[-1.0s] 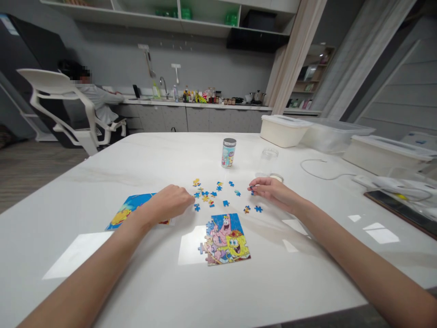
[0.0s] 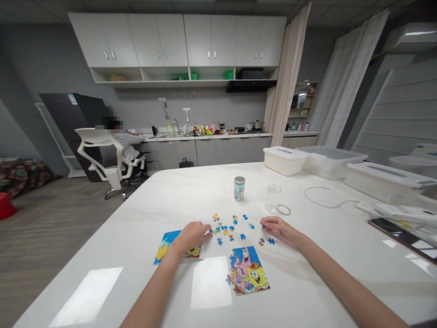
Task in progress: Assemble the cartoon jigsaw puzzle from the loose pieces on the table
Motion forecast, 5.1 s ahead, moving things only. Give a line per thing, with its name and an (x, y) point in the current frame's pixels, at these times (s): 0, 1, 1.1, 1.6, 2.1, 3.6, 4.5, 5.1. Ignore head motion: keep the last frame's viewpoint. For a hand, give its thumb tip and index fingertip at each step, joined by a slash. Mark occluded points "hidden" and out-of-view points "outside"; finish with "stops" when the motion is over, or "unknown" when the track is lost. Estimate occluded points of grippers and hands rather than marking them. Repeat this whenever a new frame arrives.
blue jigsaw piece: (264, 226) (274, 225) (276, 226) (277, 227) (278, 229) (262, 223) (262, 234) (262, 234)
left hand: (210, 234)/(210, 232) (214, 235)/(215, 231) (215, 235)/(215, 232) (216, 234)/(215, 232) (216, 234)/(216, 233) (219, 236)/(219, 233) stops
right hand: (264, 226)/(262, 224) (271, 223)/(275, 224) (272, 224)/(276, 225) (272, 224)/(277, 224) (271, 225)/(270, 224) (253, 220)/(256, 221) (272, 225)/(267, 222) (269, 225)/(267, 223)

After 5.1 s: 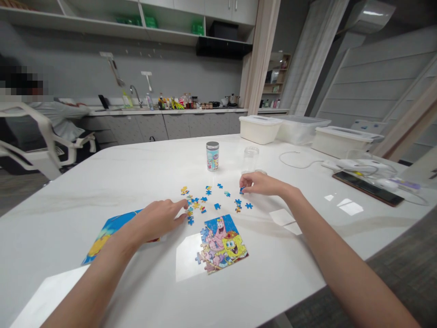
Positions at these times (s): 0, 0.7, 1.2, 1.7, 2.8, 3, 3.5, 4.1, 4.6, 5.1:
blue jigsaw edge piece: (242, 190) (208, 202) (202, 218) (200, 226) (201, 227) (201, 227) (200, 228) (200, 227) (203, 212) (212, 193)
left hand: (185, 213)/(184, 210) (208, 207)/(208, 211) (199, 217)/(201, 222) (198, 229)/(197, 232) (200, 230)/(198, 231) (200, 229)/(198, 231) (200, 229)/(197, 231) (200, 229)/(197, 230) (206, 212)/(201, 215) (179, 186)/(168, 190)
right hand: (245, 191)/(242, 190) (209, 205)/(211, 204) (206, 211)/(208, 213) (205, 213)/(209, 214) (205, 215)/(207, 217) (205, 213)/(208, 216) (205, 213)/(207, 216) (205, 213)/(206, 217) (203, 216)/(205, 215) (214, 192)/(216, 197)

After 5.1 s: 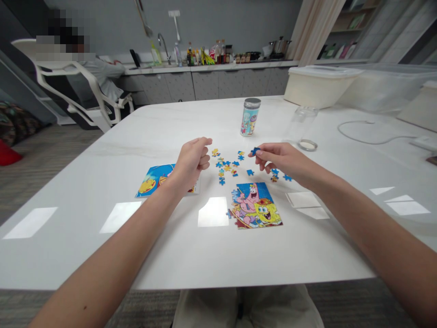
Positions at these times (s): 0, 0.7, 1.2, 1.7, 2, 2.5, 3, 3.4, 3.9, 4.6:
blue jigsaw edge piece: (255, 151) (232, 170) (252, 150) (263, 146) (265, 164) stops
left hand: (213, 143)/(202, 145) (249, 165)/(226, 172) (223, 142)/(201, 161) (200, 128)/(182, 151) (204, 131)/(183, 151) (214, 137)/(192, 153) (240, 174)/(244, 175) (238, 176)/(239, 179) stops
right hand: (251, 154)/(252, 161) (242, 170)/(243, 176) (256, 153)/(254, 157) (266, 148)/(263, 149) (265, 156)/(262, 155) (273, 157)/(268, 160) (282, 169)/(277, 171) (277, 174)/(276, 172) (276, 167)/(271, 168) (282, 166)/(275, 166)

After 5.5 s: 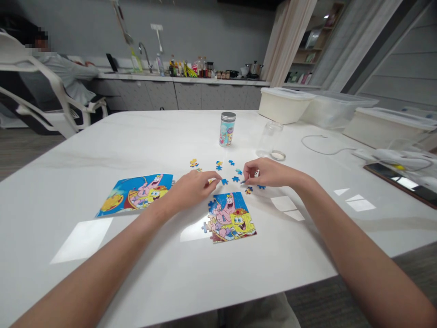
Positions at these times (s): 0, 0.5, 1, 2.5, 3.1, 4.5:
blue jigsaw piece: (243, 182) (218, 198) (213, 207) (220, 210) stops
blue jigsaw piece with a thin pale line: (225, 181) (208, 192) (208, 195) (212, 201) (212, 201) (216, 202)
left hand: (218, 181)/(220, 183) (208, 189)/(204, 193) (207, 193)/(203, 198) (210, 199)/(205, 201) (202, 188)/(202, 189) (210, 203)/(212, 203)
right hand: (247, 184)/(248, 183) (223, 196)/(219, 201) (222, 208)/(217, 216) (227, 200)/(218, 204) (225, 196)/(220, 199) (250, 165)/(250, 168)

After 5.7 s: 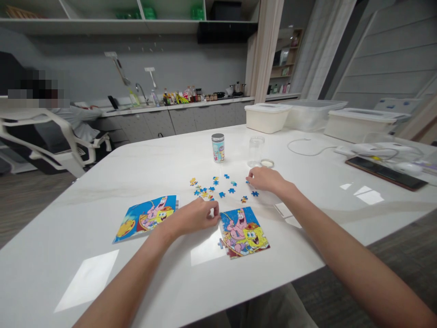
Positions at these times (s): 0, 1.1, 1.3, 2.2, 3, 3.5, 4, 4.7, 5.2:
left hand: (219, 218)/(216, 220) (217, 219)/(220, 216) (217, 217)/(219, 214) (190, 202)/(191, 199) (199, 205)/(196, 202) stops
right hand: (248, 179)/(251, 180) (238, 221)/(236, 211) (231, 209)/(233, 207) (241, 194)/(236, 196) (243, 197)/(238, 195) (249, 196)/(245, 195) (263, 181)/(260, 180) (261, 184)/(254, 183) (260, 185)/(254, 184)

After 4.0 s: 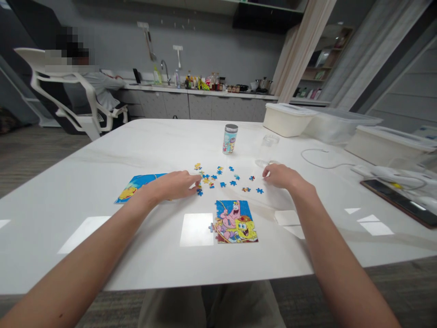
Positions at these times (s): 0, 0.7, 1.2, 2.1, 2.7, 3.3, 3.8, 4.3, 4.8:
left hand: (197, 188)/(197, 188) (198, 190)/(198, 189) (198, 187)/(197, 187) (197, 186)/(197, 179) (198, 185)/(199, 180) (195, 183)/(194, 181) (198, 185)/(195, 183) (199, 184)/(198, 185) (204, 189)/(200, 185)
right hand: (267, 180)/(264, 179) (264, 183)/(257, 181) (263, 183)/(257, 182) (244, 182)/(240, 185) (240, 187)/(234, 186) (248, 181)/(239, 185) (249, 184)/(239, 191) (250, 188)/(231, 186) (250, 189)/(240, 187)

